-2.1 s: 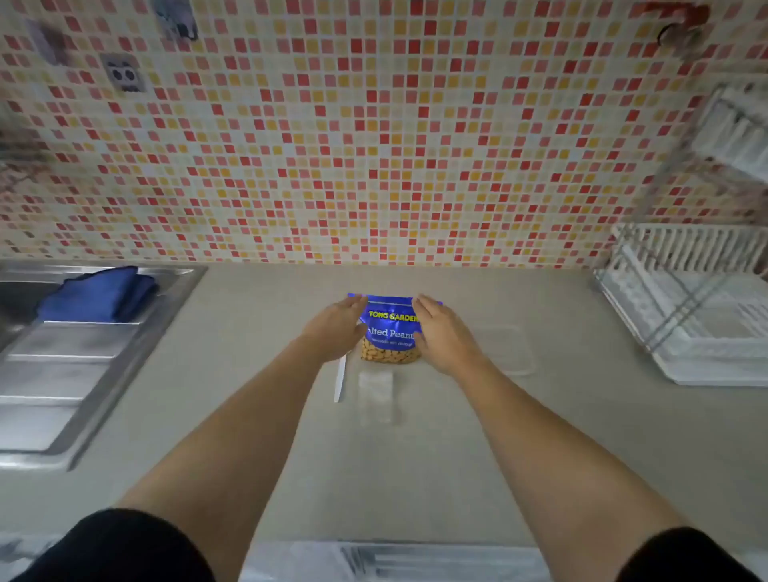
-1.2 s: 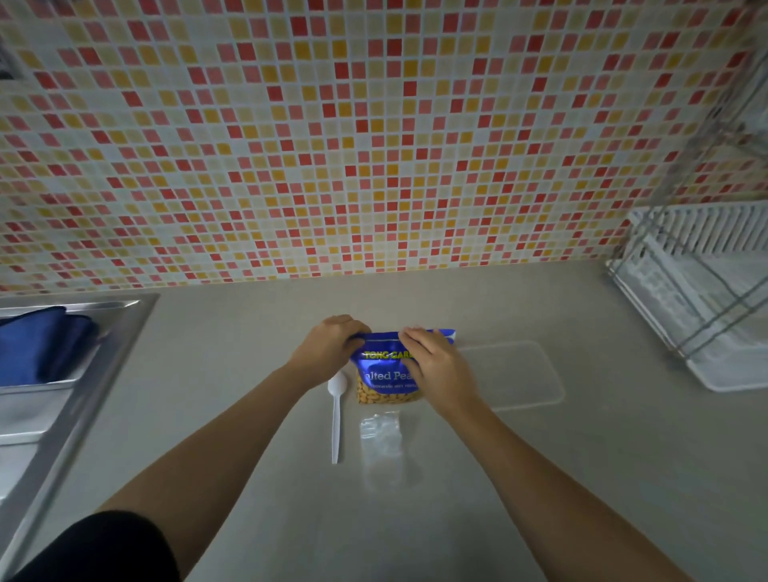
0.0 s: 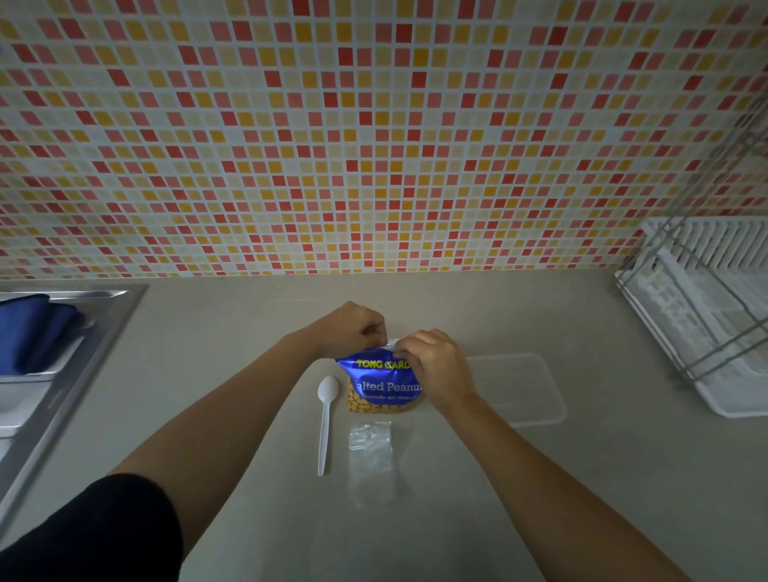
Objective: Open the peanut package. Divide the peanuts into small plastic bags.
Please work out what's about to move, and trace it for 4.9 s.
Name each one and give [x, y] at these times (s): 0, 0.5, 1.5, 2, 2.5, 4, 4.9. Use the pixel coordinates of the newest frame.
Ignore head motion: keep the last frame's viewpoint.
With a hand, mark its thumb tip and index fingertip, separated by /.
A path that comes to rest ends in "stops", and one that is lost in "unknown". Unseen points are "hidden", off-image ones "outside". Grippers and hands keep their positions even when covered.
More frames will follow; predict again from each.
white plastic spoon: [325, 424] [325, 424] [325, 424] [327, 415] [320, 283] [355, 330] [355, 330]
small clear zip bag: [372, 461] [372, 461] [372, 461] [372, 461] [372, 461] [376, 460] [393, 399]
left hand: [381, 336]/[378, 343] [385, 312]/[380, 315] [345, 315]/[343, 319] [322, 440]/[314, 434] [298, 318]/[304, 301] [369, 450]/[366, 430] [359, 398]/[366, 404]
right hand: [405, 352]/[400, 354] [403, 358]/[403, 363] [424, 352]/[418, 323] [424, 356]/[420, 325] [424, 354]/[420, 322] [415, 466]/[423, 431] [417, 403]/[429, 373]

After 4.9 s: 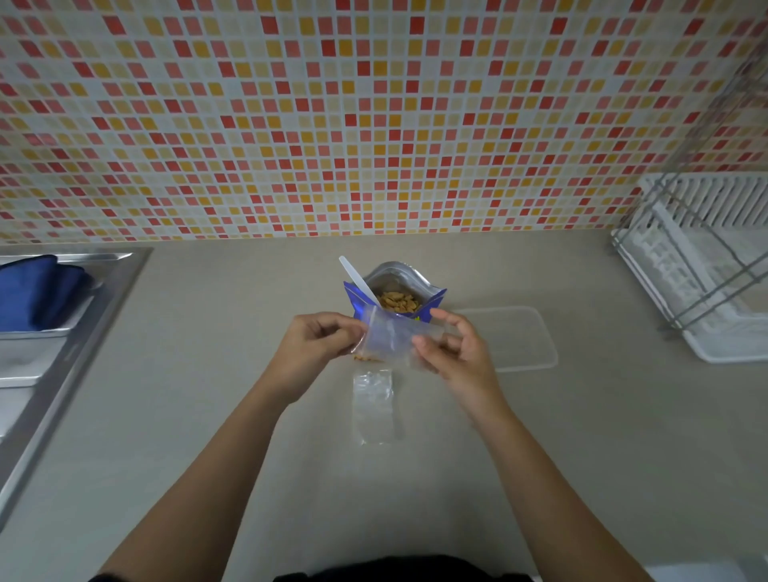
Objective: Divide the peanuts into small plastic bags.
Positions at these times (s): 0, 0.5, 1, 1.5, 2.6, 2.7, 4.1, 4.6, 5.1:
white plastic spoon: [356, 278] [356, 278] [356, 278] [356, 278] [356, 278] [356, 278] [381, 290] [352, 276] [361, 245]
small clear zip bag: [394, 337] [405, 325] [405, 323] [403, 319] [408, 321] [409, 321] [443, 302] [440, 292] [417, 281]
left hand: [362, 334]/[368, 339] [364, 324]/[373, 306] [361, 314]/[368, 324] [374, 316]/[385, 316] [383, 308]/[391, 315] [377, 298]/[385, 302] [345, 278]/[355, 279] [310, 261]/[321, 262] [337, 216]/[346, 223]
right hand: [416, 340]/[427, 314] [427, 324]/[447, 294] [434, 320]/[452, 291] [376, 346]/[397, 286] [374, 342]/[387, 300] [380, 337]/[394, 296] [421, 314]/[435, 287] [415, 308]/[434, 270] [391, 298]/[407, 264]

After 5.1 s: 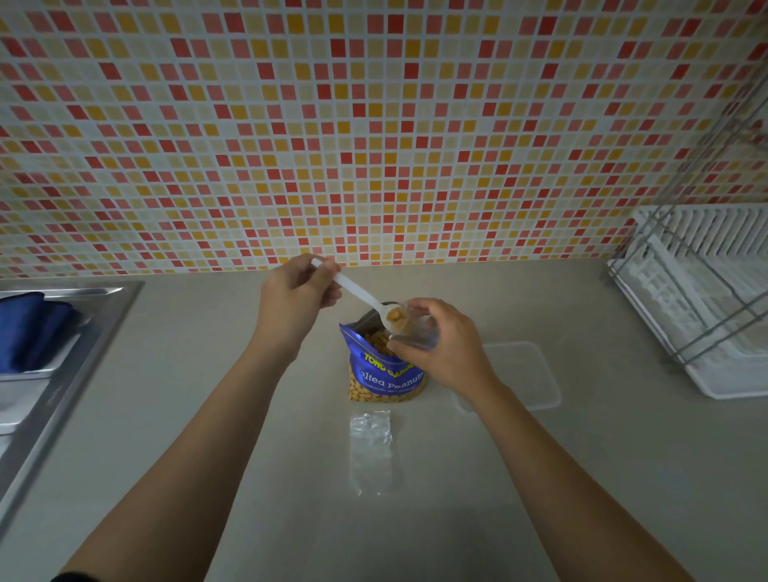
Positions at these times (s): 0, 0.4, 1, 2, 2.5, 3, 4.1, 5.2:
white plastic spoon: [358, 290] [386, 285] [376, 331] [339, 301] [356, 255] [360, 331] stops
small clear zip bag: [415, 328] [419, 325] [435, 337] [422, 332] [415, 324] [440, 347] [560, 465] [546, 469]
left hand: [332, 262]/[342, 268] [363, 252]/[369, 255] [360, 304]/[360, 316] [297, 276]/[307, 279] [324, 220]/[332, 227] [346, 319]/[335, 305] [544, 472]/[540, 471] [372, 433]/[369, 426]
right hand: [388, 344]/[405, 307] [398, 327]/[415, 298] [415, 345]/[432, 320] [399, 345]/[417, 308] [394, 326]/[418, 294] [429, 326]/[455, 321] [560, 460]/[559, 455] [379, 470]/[395, 438]

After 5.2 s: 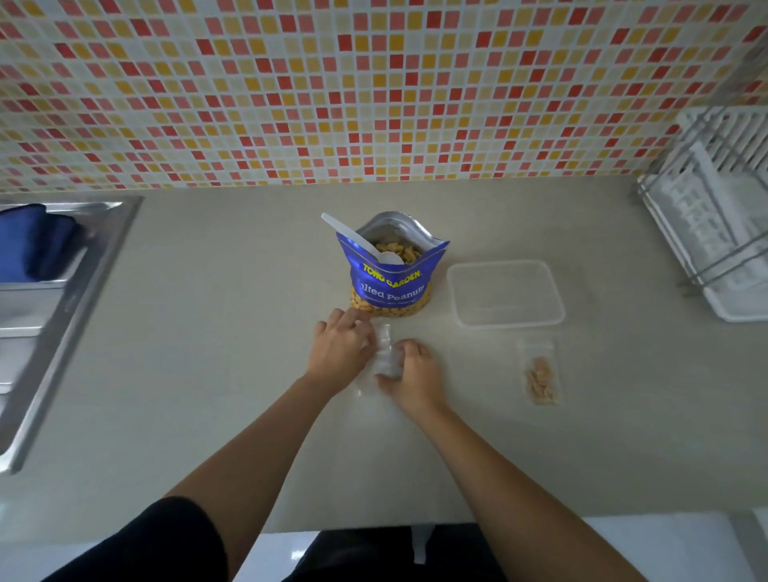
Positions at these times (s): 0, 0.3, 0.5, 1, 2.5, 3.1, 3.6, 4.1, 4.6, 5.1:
white plastic spoon: [360, 240] [360, 240] [360, 240] [360, 240] [360, 240] [360, 240] [360, 240] [381, 239] [376, 244] [383, 243]
small clear zip bag: [383, 355] [378, 354] [379, 326] [417, 285] [418, 257] [411, 246] [411, 238] [439, 242] stops
left hand: [371, 343]/[369, 337] [366, 334]/[364, 335] [362, 306]/[366, 310] [385, 282]/[401, 250] [375, 250]/[382, 244] [367, 238]/[377, 234] [359, 203]/[343, 185] [376, 213]/[375, 220] [356, 225]/[369, 236] [376, 223]/[379, 241]
right hand: [378, 376]/[395, 350] [377, 366]/[387, 358] [397, 345]/[403, 338] [435, 294]/[441, 283] [448, 255]/[465, 202] [399, 276]/[410, 203] [388, 257]/[400, 213] [418, 250]/[432, 231] stops

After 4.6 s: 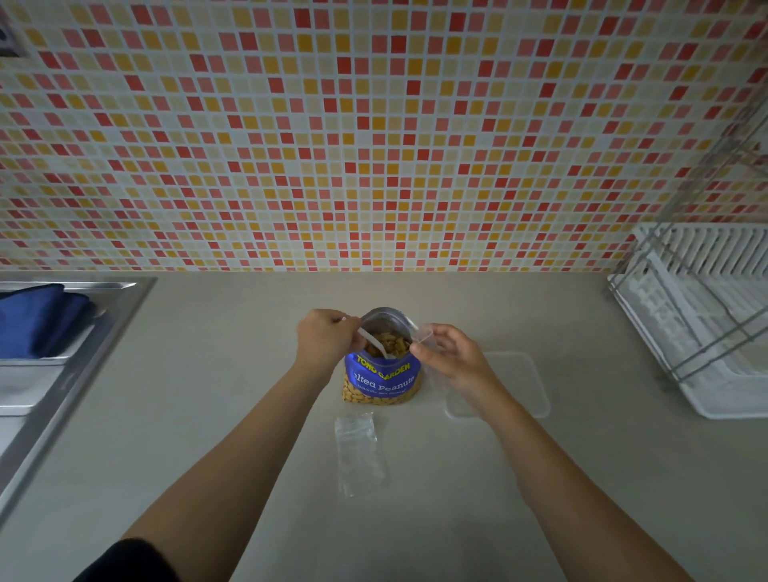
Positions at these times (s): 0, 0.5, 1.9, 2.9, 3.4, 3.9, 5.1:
white plastic spoon: [370, 338] [376, 338] [353, 286] [372, 333] [358, 328] [339, 299] [351, 330]
small clear zip bag: [428, 340] [428, 340] [403, 323] [433, 347] [443, 334] [407, 333] [460, 390]
left hand: [352, 320]/[364, 331] [370, 320]/[373, 335] [327, 253]/[336, 263] [357, 310]/[363, 320] [318, 302]/[327, 311] [299, 269]/[307, 277] [454, 416]/[448, 401]
right hand: [410, 347]/[419, 330] [410, 348]/[418, 332] [374, 333]/[395, 300] [409, 337]/[424, 322] [414, 334]/[433, 312] [383, 346]/[403, 314] [442, 367]/[470, 361]

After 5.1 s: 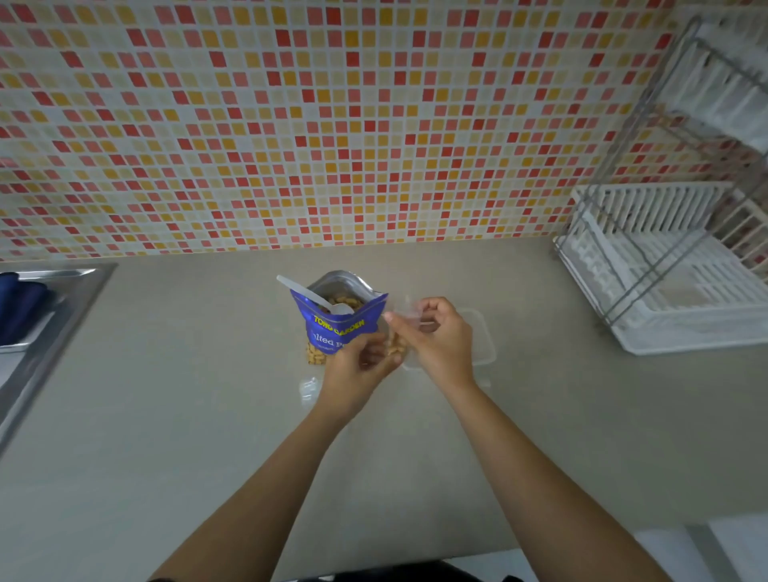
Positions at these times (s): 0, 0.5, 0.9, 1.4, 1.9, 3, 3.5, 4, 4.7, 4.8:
small clear zip bag: [402, 332] [442, 417] [447, 410] stops
small clear zip bag: hidden hidden hidden hidden [330, 407] [360, 314] [347, 303] [349, 303] [353, 284] [350, 286]
left hand: [401, 359]/[396, 346] [438, 428]/[428, 428] [446, 433]/[438, 406] [345, 404]/[337, 391] [315, 405]/[312, 395] [323, 313]/[344, 298] [307, 295]/[315, 295] [313, 294]/[322, 298] [318, 277]/[328, 282] [327, 280]/[335, 284]
right hand: [387, 315]/[413, 309] [493, 408]/[486, 400] [479, 425]/[474, 408] [377, 416]/[376, 402] [333, 434]/[347, 419] [388, 307]/[403, 266] [371, 311]/[379, 301] [371, 301]/[381, 271] [342, 310]/[348, 253] [331, 316]/[339, 252]

